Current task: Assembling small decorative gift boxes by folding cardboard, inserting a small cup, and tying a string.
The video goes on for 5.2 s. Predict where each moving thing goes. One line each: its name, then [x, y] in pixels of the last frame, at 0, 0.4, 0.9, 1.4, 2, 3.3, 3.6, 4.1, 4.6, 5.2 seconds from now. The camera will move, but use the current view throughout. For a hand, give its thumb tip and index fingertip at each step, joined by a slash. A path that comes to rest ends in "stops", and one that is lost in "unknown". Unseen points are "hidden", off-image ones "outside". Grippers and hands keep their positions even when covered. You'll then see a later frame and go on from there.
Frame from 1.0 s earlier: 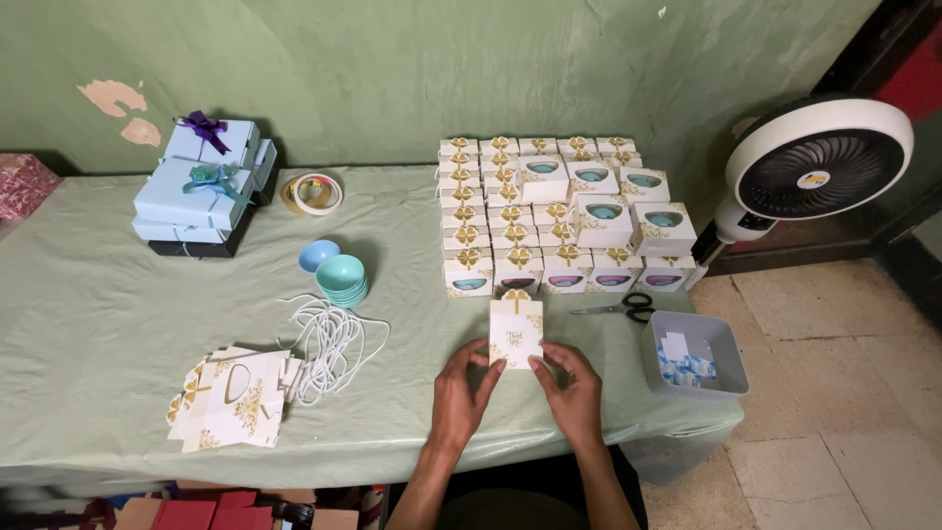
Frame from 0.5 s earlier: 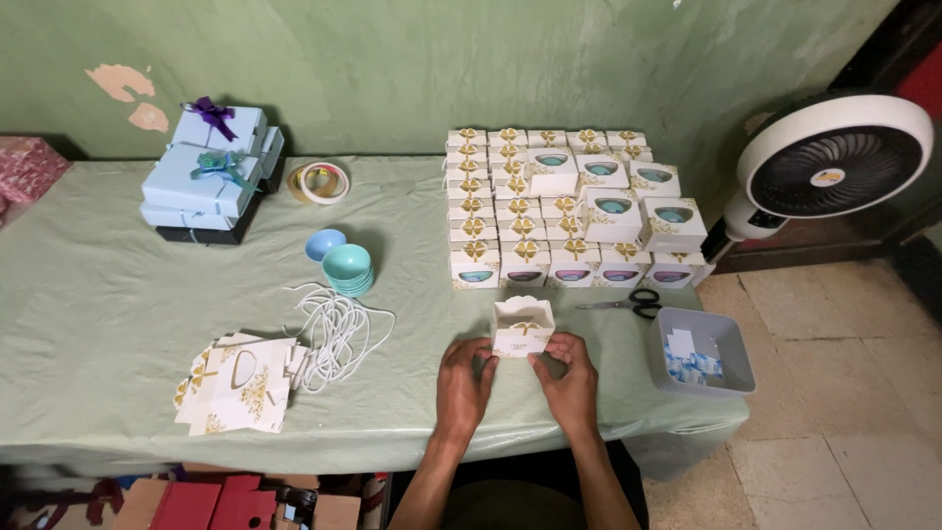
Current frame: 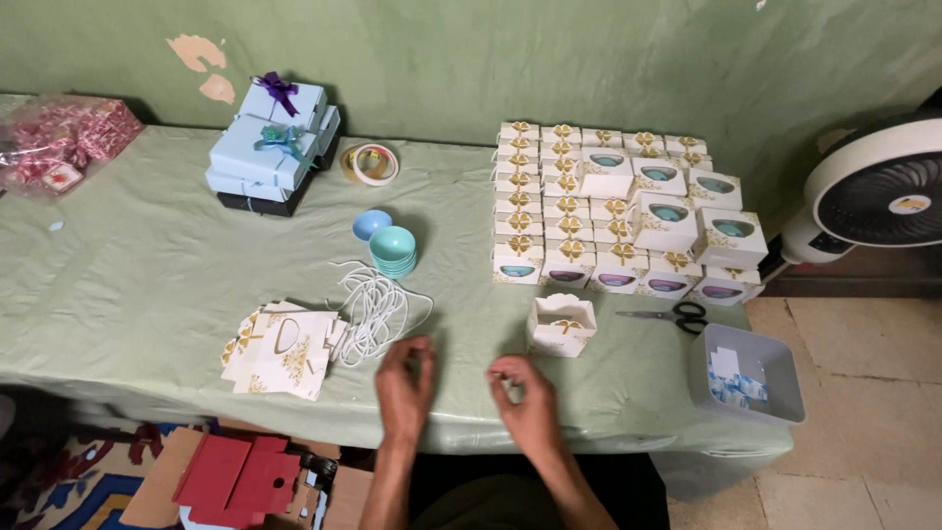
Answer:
single white cord: hidden [427, 308] [423, 315] [427, 318] [414, 327] [459, 397] [475, 397] [502, 393] [545, 373] [569, 383]
left hand: [427, 352]/[429, 341] [347, 354]/[351, 344] [375, 356]/[377, 352] [410, 358]/[409, 358] [422, 352]/[428, 369] [401, 341]/[409, 335] [403, 340]/[412, 337] [428, 342]/[433, 344] [465, 356]/[467, 361] [493, 374]/[489, 378]
right hand: [491, 377]/[492, 369] [397, 370]/[389, 357] [403, 378]/[393, 363] [433, 376]/[420, 352] [441, 398]/[432, 372] [524, 463]/[513, 439] [543, 462]/[538, 440] [583, 452]/[584, 445] [633, 414]/[629, 389] [657, 372]/[657, 366]

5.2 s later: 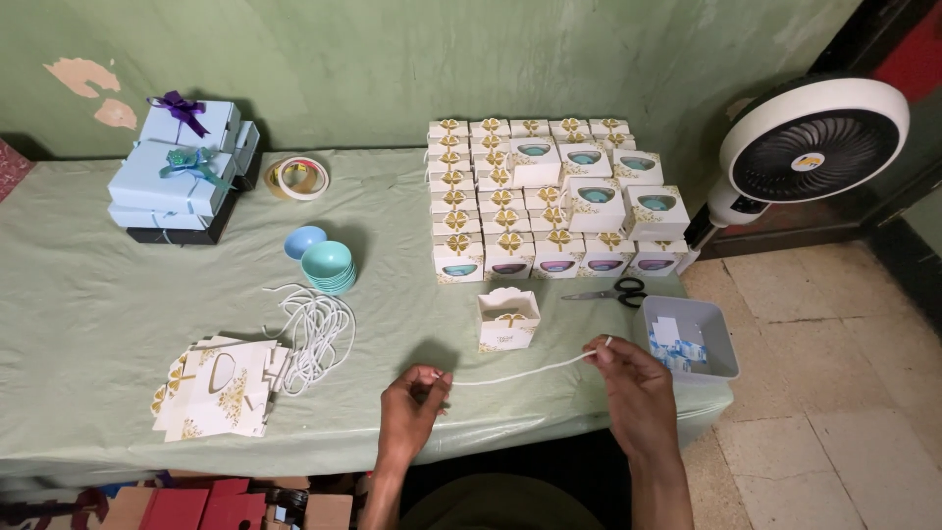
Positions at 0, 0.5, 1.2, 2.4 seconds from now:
single white cord: [523, 374] [566, 380] [563, 367] [554, 368]
left hand: [447, 377]/[445, 381] [492, 336]/[487, 328] [542, 321]/[524, 325] [510, 319]/[514, 309]
right hand: [601, 351]/[601, 345] [613, 319]/[616, 310] [581, 306]/[581, 293] [523, 314]/[528, 291]

